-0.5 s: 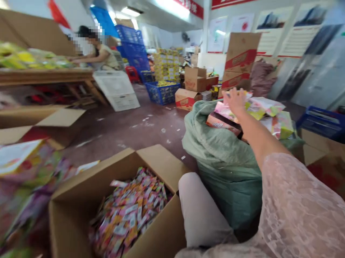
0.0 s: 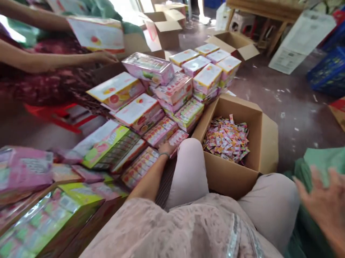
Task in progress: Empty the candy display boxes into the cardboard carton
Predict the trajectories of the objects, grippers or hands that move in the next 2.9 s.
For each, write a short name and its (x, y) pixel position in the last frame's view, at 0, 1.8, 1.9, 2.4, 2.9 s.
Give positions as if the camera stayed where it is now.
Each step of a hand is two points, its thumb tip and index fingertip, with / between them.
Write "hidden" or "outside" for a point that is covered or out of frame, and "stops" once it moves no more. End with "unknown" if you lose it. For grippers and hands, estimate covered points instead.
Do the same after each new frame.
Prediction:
pink and yellow grapefruit candy box: (161, 132) (235, 128) (237, 130) (237, 131) (241, 128)
right hand: (285, 177)/(298, 162) (259, 119)/(253, 117) (260, 120)/(254, 118) (258, 124)/(261, 129) (263, 124)/(262, 128)

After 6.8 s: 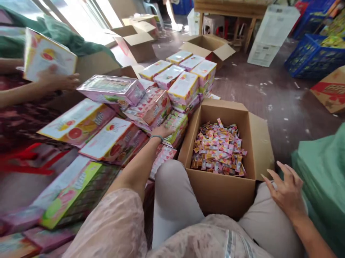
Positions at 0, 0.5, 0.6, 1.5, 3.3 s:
green guava and lime candy box: (175, 127) (175, 127) (175, 127) (177, 125) (229, 139)
right hand: (264, 176)/(267, 171) (261, 170)/(266, 166) (260, 170)/(265, 166) (259, 170)/(260, 167) (253, 125)/(255, 131)

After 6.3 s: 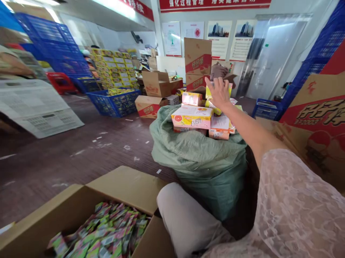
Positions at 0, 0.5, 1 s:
green guava and lime candy box: (218, 96) (218, 104) hidden
right hand: (203, 93)/(205, 79) (183, 90)/(191, 100) (121, 230)/(119, 215)

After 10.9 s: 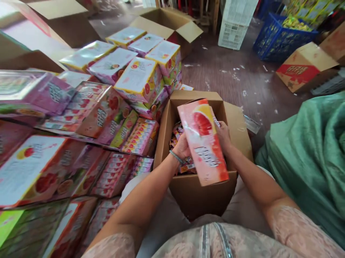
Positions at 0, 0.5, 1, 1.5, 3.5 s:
pink and red pomegranate candy box: (203, 142) (189, 142) (197, 126) (205, 135) hidden
left hand: (196, 124)/(204, 126) (181, 125)/(183, 130) (182, 119)/(192, 121) (167, 112)/(189, 118) (139, 178)/(133, 180)

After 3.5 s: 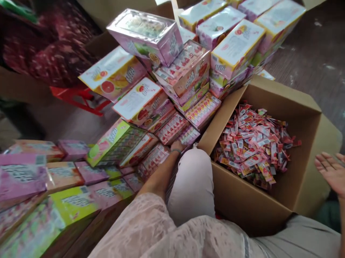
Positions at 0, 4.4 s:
pink and yellow grapefruit candy box: (203, 110) (292, 118)
left hand: (187, 144)/(182, 143) (285, 127)/(280, 121)

